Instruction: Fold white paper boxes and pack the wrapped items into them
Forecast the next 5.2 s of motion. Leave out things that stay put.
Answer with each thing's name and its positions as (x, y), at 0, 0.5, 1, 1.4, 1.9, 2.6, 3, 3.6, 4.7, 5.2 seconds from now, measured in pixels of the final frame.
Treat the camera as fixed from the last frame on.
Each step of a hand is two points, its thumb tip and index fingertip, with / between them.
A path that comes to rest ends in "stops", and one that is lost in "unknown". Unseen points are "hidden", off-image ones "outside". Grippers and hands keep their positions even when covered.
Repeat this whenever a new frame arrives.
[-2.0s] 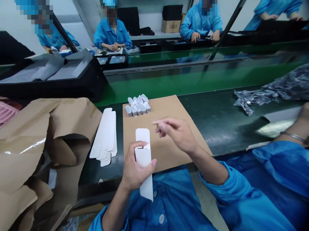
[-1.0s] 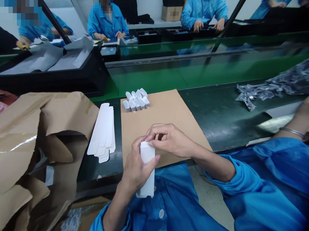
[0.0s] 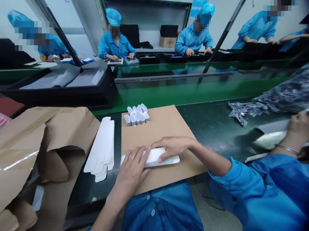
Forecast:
white paper box: (154, 158) (153, 155) (145, 153) (144, 160) (159, 156) (224, 139) (224, 139) (224, 139) (224, 139) hidden
white paper box: hidden hidden hidden hidden hidden (107, 136) (141, 147) (152, 162) (146, 147) (139, 176)
small wrapped item: hidden (150, 105) (160, 121) (162, 151) hidden hidden hidden hidden hidden hidden
left hand: (147, 165)/(148, 148) (146, 161)/(148, 148) (139, 162)/(137, 149) (136, 165)/(138, 150) (151, 166)/(145, 149) (110, 147)/(95, 138) (136, 162)/(109, 144) (134, 165)/(137, 156) (132, 167)/(106, 148) (143, 162)/(129, 145)
right hand: (158, 154)/(151, 146) (149, 109)/(150, 107) (162, 125)/(160, 118) (166, 155)/(157, 147) (171, 147)/(165, 139) (164, 134)/(161, 132) (143, 149)/(140, 147) (155, 166)/(148, 150) (159, 157)/(155, 144) (144, 165)/(137, 152)

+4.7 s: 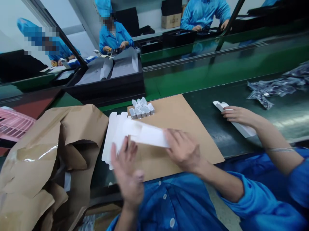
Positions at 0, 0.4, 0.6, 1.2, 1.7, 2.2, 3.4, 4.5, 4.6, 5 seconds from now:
white paper box: (151, 136) (145, 164) (139, 167) (142, 149) (144, 167) (148, 172) (157, 153) (158, 149) (157, 147) (160, 155)
small wrapped item: hidden hidden hidden hidden hidden hidden (162, 117) (190, 121) (188, 126) (178, 149)
left hand: (135, 155)/(112, 138) (148, 151)/(134, 136) (150, 157)/(142, 146) (156, 156)/(137, 136) (150, 153)/(134, 136) (150, 152)/(141, 139) (152, 156)/(155, 147) (155, 155)/(155, 142) (155, 154)/(153, 141) (156, 160)/(155, 148)
right hand: (164, 146)/(159, 133) (148, 153)/(140, 142) (147, 140)/(143, 137) unknown

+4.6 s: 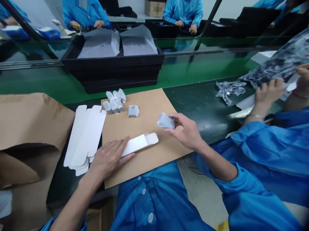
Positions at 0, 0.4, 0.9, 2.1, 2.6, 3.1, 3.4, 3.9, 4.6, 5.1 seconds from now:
white paper box: (135, 145) (137, 154) (134, 155) hidden hidden (116, 152) (150, 141) (202, 124) stops
white paper box: hidden hidden hidden hidden hidden hidden hidden (84, 123) (134, 146) (132, 151)
small wrapped item: (166, 121) (156, 145) (153, 143) hidden hidden hidden hidden hidden hidden hidden
left hand: (132, 153)/(130, 138) (133, 159)/(131, 146) (137, 159)/(131, 145) unknown
right hand: (163, 128)/(164, 115) (159, 151)/(150, 144) (155, 142)/(149, 137) unknown

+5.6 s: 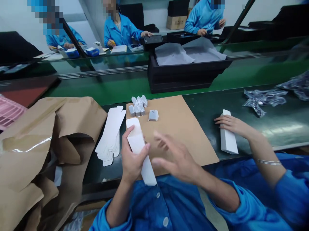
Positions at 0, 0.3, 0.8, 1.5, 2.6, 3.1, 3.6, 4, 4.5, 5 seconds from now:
white paper box: (141, 151) (143, 165) (146, 168) (147, 172) (150, 143) (152, 144) (154, 147) (155, 148) (156, 146) (205, 125)
small wrapped item: (154, 116) (154, 116) (154, 116) (154, 116) (155, 118) (177, 135) (168, 140) (167, 144) hidden hidden
left hand: (153, 143)/(135, 127) (153, 156)/(146, 143) (155, 154)/(142, 141) (153, 155)/(145, 140) (142, 148)/(138, 129) (152, 149)/(152, 138) (155, 152)/(151, 139) (155, 153)/(152, 141) (160, 151)/(156, 138) (116, 131)/(107, 123)
right hand: (147, 164)/(146, 137) (151, 154)/(145, 148) (145, 146)/(146, 140) (148, 152)/(145, 150) (159, 118)/(155, 117) (179, 144)/(177, 132) (173, 143)/(164, 132) (169, 144)/(162, 132) (163, 148)/(153, 134) (211, 105)/(211, 108)

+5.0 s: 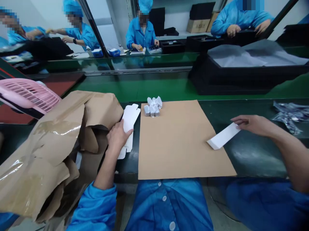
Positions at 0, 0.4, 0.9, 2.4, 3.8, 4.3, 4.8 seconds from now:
white paper box: (129, 122) (126, 120) (150, 127) (147, 135) (149, 143) (156, 148) (158, 162)
left hand: (131, 128)/(124, 119) (127, 127)/(120, 119) (148, 141)/(123, 125) (160, 141)/(134, 127) (162, 155)/(138, 131) (160, 156)/(152, 129) (166, 149)/(159, 131)
right hand: (234, 115)/(233, 117) (165, 138)/(160, 135) (149, 128)/(146, 123) (160, 152)/(159, 137) unknown

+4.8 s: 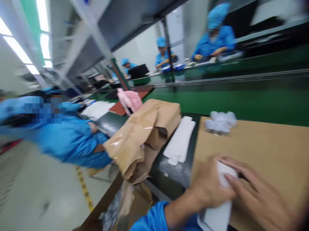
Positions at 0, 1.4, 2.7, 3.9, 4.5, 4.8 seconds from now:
white paper box: (221, 196) (229, 179) (234, 176) outside stops
white paper box: hidden hidden hidden (185, 131) (238, 186) (257, 209)
small wrapped item: hidden (271, 152) (261, 180) hidden hidden hidden
left hand: (241, 185)/(231, 157) (225, 188)/(228, 171) (223, 182)/(225, 166) (190, 143)/(180, 129) (214, 166)/(209, 162) (222, 189)/(228, 180)
right hand: (229, 175)/(226, 156) outside/(299, 143) (273, 191)/(259, 174) (245, 167)/(239, 151) (246, 201)/(241, 169) (264, 223)/(244, 184)

